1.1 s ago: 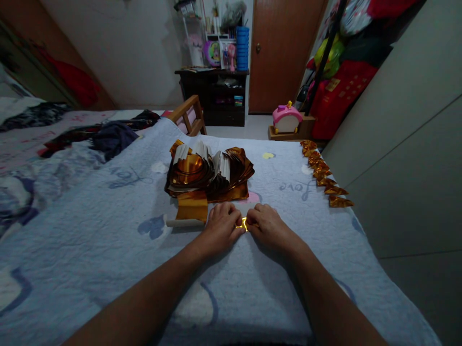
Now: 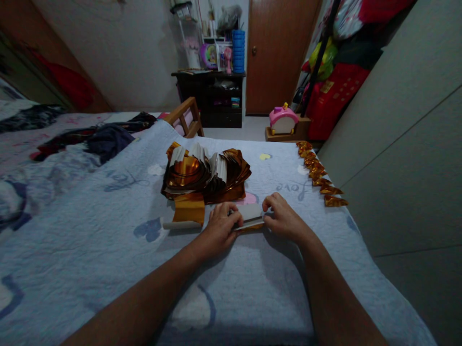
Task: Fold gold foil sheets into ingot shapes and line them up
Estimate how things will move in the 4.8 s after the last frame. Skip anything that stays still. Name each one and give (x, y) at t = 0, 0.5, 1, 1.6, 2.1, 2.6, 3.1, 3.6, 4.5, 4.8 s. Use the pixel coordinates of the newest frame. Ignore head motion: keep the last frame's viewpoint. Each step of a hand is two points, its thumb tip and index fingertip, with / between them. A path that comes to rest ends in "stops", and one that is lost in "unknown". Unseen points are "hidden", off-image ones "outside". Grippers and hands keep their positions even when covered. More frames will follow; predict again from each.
gold foil sheet with white backing: (249, 217) (248, 216) (246, 216) (244, 208) (243, 210) (239, 213) (239, 213) (245, 219) (241, 211) (238, 207)
left hand: (237, 231)/(241, 228) (240, 221)/(239, 224) (237, 221)/(232, 218) (240, 211)/(230, 196) (234, 205)/(230, 194) (235, 209)/(233, 197) (233, 204)/(234, 202) (240, 216)/(243, 218) (232, 212)/(240, 209) (231, 209)/(230, 191)
right hand: (269, 218)/(264, 213) (264, 226)/(258, 209) (262, 216)/(257, 208) (258, 210)/(260, 200) (252, 217)/(251, 197) (243, 229)/(242, 221) (248, 214)/(243, 217) (253, 212)/(247, 211) (254, 214)/(247, 217) (251, 213)/(247, 218)

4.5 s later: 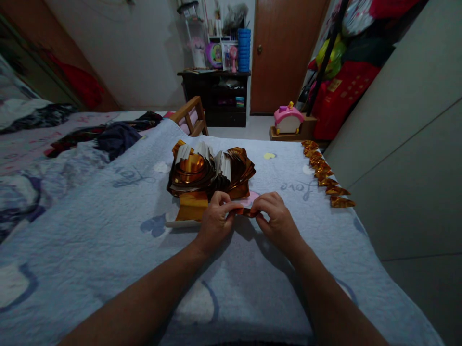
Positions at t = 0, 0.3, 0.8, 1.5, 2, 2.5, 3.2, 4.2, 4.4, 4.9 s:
gold foil sheet with white backing: (245, 210) (242, 206) (240, 219) (240, 223) (247, 220) (243, 223) (243, 226) (244, 222) stops
left hand: (236, 210)/(244, 208) (234, 208)/(234, 190) (239, 207)/(239, 204) (236, 207)/(241, 209) (239, 208)/(245, 209) (240, 212)/(245, 211) (235, 233)/(244, 229) (243, 233)/(245, 233) (245, 232)/(246, 236) (244, 225)/(245, 230)
right hand: (258, 213)/(251, 216) (255, 212)/(251, 217) (247, 225)/(244, 228) (256, 231)/(244, 229) (254, 214)/(255, 208) (249, 224)/(244, 229) (252, 240)/(246, 234) (249, 231)/(242, 234) (252, 234)/(248, 236) (252, 226)/(252, 233)

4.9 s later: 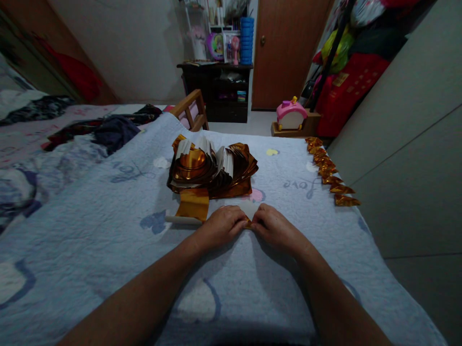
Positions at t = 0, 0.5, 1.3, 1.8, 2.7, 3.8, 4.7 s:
left hand: (246, 223)/(246, 227) (246, 223)/(243, 226) (246, 222)/(242, 223) (245, 222)/(241, 222) (244, 224)/(240, 224) (245, 226)/(253, 194) (249, 214)/(248, 205)
right hand: (254, 224)/(254, 231) (253, 221)/(254, 229) (253, 220)/(253, 228) (254, 220)/(255, 223) (254, 224)/(248, 200) (250, 225)/(250, 189) (256, 203)/(256, 202)

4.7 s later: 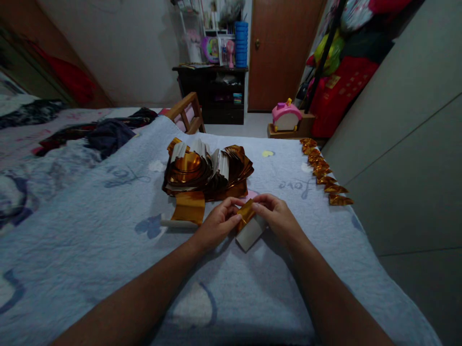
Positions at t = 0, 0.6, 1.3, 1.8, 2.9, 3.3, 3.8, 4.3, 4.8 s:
left hand: (245, 216)/(244, 206) (240, 219)/(243, 214) (245, 222)/(245, 220) (245, 223)/(244, 221) (244, 222)/(245, 219) (244, 222)/(244, 221) stops
right hand: (251, 205)/(251, 203) (257, 215)/(254, 215) (256, 214)/(251, 215) (250, 214)/(247, 216) (252, 219)/(246, 223) (251, 220)/(245, 225) (252, 218)/(247, 221) (252, 217)/(248, 222) (253, 216)/(249, 218)

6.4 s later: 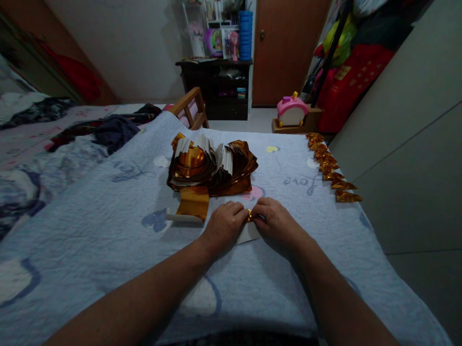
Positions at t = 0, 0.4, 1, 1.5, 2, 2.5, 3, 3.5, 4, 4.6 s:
right hand: (256, 217)/(250, 221) (256, 218)/(251, 222) (255, 217)/(252, 224) (254, 218)/(250, 223) (256, 217)/(251, 220) (263, 218)/(251, 221) (263, 225)/(254, 223) (268, 234)/(258, 223) (260, 210)/(260, 216) (254, 215)/(255, 220)

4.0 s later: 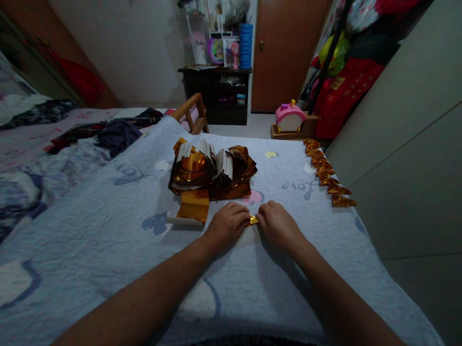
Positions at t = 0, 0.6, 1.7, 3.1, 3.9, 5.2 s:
left hand: (250, 221)/(252, 220) (248, 219)/(247, 220) (247, 211)/(242, 220) (242, 210)/(242, 214) (241, 224)/(242, 225) (240, 230)/(241, 227)
right hand: (259, 214)/(259, 220) (253, 219)/(254, 223) (259, 213)/(261, 216) (243, 234)/(243, 238) (247, 226)/(247, 230) (245, 227)/(245, 223)

